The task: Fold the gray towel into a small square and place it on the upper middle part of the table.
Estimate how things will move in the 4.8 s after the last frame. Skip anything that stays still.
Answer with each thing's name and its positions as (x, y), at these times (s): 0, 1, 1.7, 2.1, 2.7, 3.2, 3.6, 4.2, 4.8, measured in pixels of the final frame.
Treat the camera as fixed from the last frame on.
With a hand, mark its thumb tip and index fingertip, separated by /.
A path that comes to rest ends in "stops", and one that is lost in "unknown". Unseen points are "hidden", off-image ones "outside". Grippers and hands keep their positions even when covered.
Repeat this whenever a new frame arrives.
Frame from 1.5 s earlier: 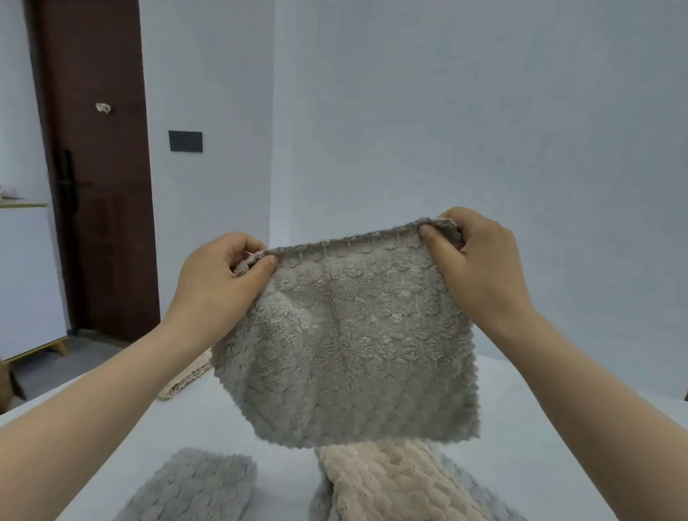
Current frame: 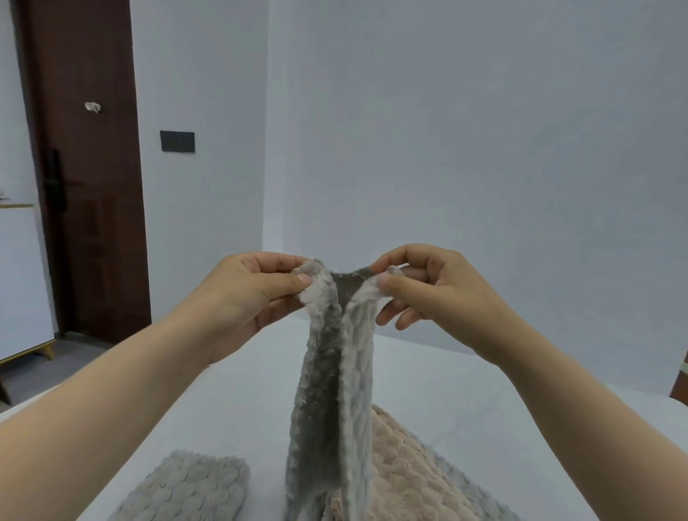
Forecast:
gray textured towel: (337, 392) (330, 416) (332, 417) (333, 408) (323, 408) (313, 386) (320, 382) (297, 385) (334, 410)
left hand: (309, 281)/(318, 270) (335, 280)/(341, 281) (334, 282)/(336, 279) (335, 276)/(341, 278) (323, 273)/(327, 275) (288, 253)/(294, 257) (284, 253)/(289, 255) (309, 257)/(314, 260) (331, 324)/(322, 302)
right hand: (381, 280)/(372, 275) (348, 283)/(350, 295) (345, 287)/(347, 296) (346, 286)/(351, 299) (349, 290)/(356, 304) (377, 303)/(388, 317) (394, 295)/(396, 298) (365, 301)/(365, 280) (352, 287)/(355, 289)

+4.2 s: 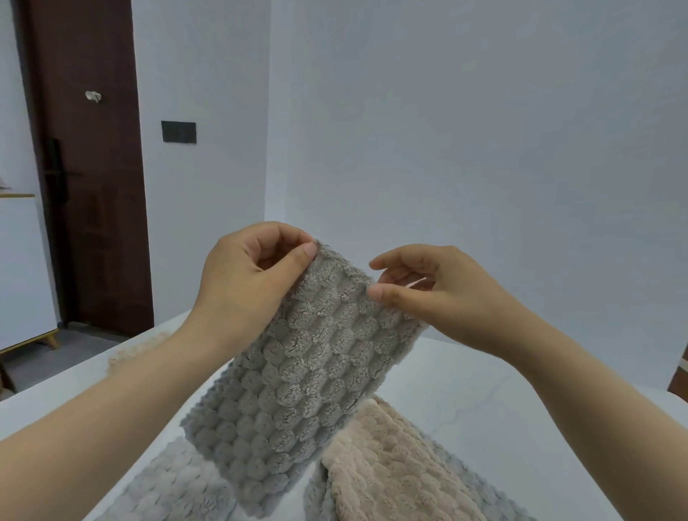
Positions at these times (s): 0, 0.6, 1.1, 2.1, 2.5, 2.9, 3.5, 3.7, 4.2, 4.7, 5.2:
gray textured towel: (301, 371) (337, 395) (348, 393) (383, 368) (379, 365) (366, 377) (358, 389) (347, 406) (333, 437) (323, 466) (319, 478)
left hand: (313, 245)/(318, 248) (334, 311)/(325, 290) (347, 330)/(330, 329) (300, 419)/(267, 448) (261, 391)/(275, 397) (257, 381)/(252, 401) (246, 388)/(244, 405) (244, 372)/(246, 390) (282, 366)/(282, 377) (316, 394)/(316, 399) (313, 401)/(315, 401)
right hand: (369, 289)/(368, 269) (356, 275)/(358, 277) (363, 252)/(369, 269) (410, 252)/(414, 267) (423, 261)/(424, 273) (424, 272)/(424, 284) (425, 296)/(425, 308) (425, 312)/(425, 327) (387, 361)/(391, 374) (340, 401)/(344, 404) (337, 405)/(333, 394)

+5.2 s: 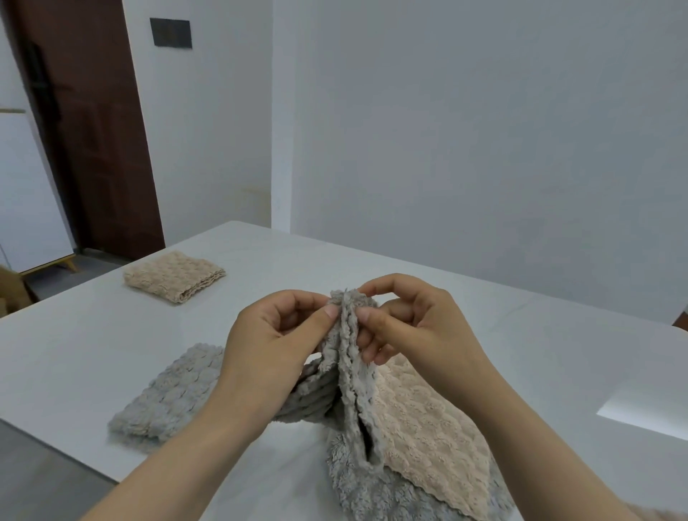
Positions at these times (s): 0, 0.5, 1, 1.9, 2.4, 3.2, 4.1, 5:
gray textured towel: (341, 376) (341, 376) (316, 357) (321, 337) (329, 333) (328, 320) (318, 281) (330, 253)
left hand: (334, 306)/(336, 306) (343, 311)/(343, 304) (310, 296)/(315, 293) (280, 267)/(278, 257) (306, 320)/(312, 278) (305, 345)/(303, 302) (288, 291)/(309, 262) (309, 251)/(314, 238)
right hand: (360, 311)/(355, 300) (354, 305)/(362, 310) (359, 335)/(361, 311) (360, 305)/(385, 286) (369, 286)/(388, 261) (348, 323)/(360, 274) (321, 308)/(336, 258) (327, 265)/(343, 239)

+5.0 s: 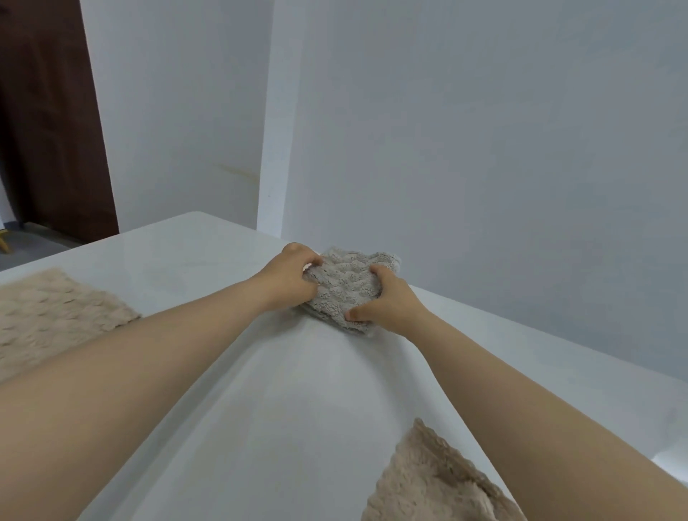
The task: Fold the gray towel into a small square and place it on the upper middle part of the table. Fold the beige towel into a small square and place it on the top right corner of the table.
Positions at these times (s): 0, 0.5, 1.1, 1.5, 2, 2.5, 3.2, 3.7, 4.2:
gray textured towel: (346, 286) (353, 297) (359, 316) stops
left hand: (312, 284)/(320, 258) (317, 304)/(319, 278) outside unknown
right hand: (343, 314)/(369, 265) (391, 324)/(402, 296) outside unknown

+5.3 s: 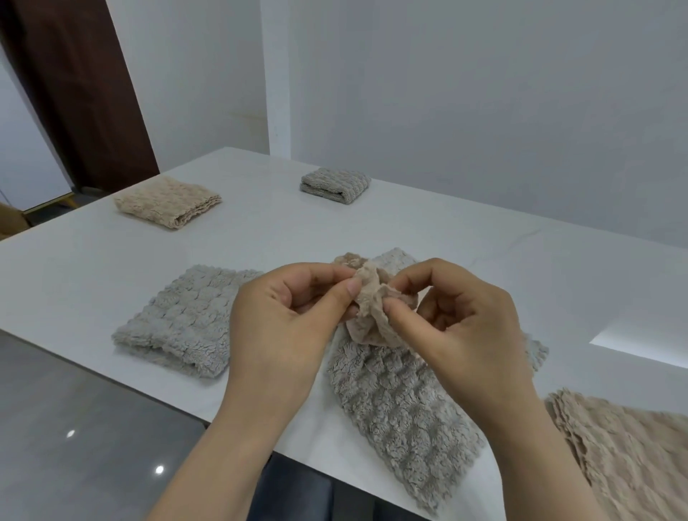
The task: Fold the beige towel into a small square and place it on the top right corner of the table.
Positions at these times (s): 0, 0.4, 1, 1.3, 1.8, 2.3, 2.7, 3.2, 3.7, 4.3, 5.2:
beige textured towel: (372, 304) (367, 309) (373, 315) (377, 305) (360, 244) (348, 235) (336, 243) (344, 239) (347, 243) (367, 244) (416, 220)
left hand: (360, 282)/(362, 274) (357, 285)/(367, 278) (360, 290)/(358, 290) (313, 260)/(316, 263) (268, 159)/(271, 159) (236, 95)/(245, 96) (225, 97)/(234, 99) (221, 71)/(233, 74) (283, 76)/(293, 81) (337, 171)/(320, 148) (326, 279)/(299, 313)
right hand: (378, 302)/(390, 305) (372, 299)/(375, 301) (370, 301)/(375, 302) (396, 297)/(395, 292) (408, 190)/(401, 184) (381, 101)/(373, 101) (374, 83)/(364, 80) (392, 48)/(381, 6) (359, 106)/(363, 72) (343, 87)/(359, 107) (454, 52)/(455, 77)

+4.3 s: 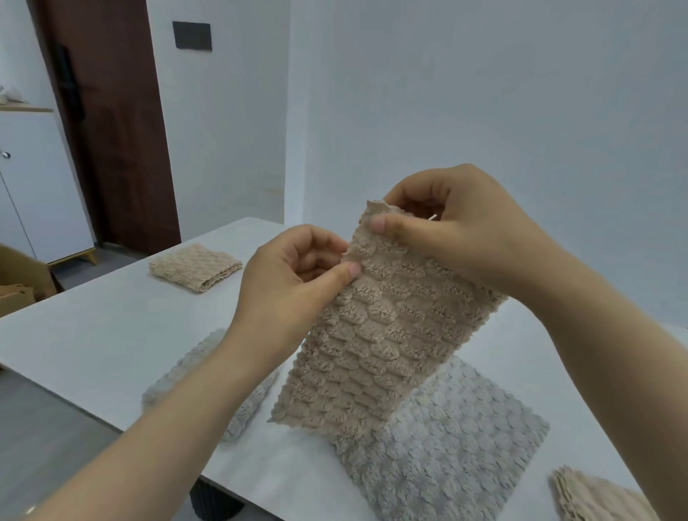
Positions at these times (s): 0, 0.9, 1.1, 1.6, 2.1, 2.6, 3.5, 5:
beige textured towel: (378, 320) (422, 303) (429, 301) (413, 336) (392, 395) (391, 392) (377, 406) (371, 432)
left hand: (359, 267)/(347, 250) (344, 351)/(321, 380) (333, 357)/(308, 387) (286, 318)/(289, 321) (297, 358)/(290, 368) (300, 323)/(291, 341) (360, 361)/(355, 348) (354, 367)/(358, 369)
right hand: (368, 217)/(378, 228) (444, 195)/(446, 207) (463, 193)/(464, 209) (512, 243)/(507, 255) (484, 340)/(479, 347) (493, 339)/(489, 349) (392, 362)/(397, 359) (363, 364)/(369, 358)

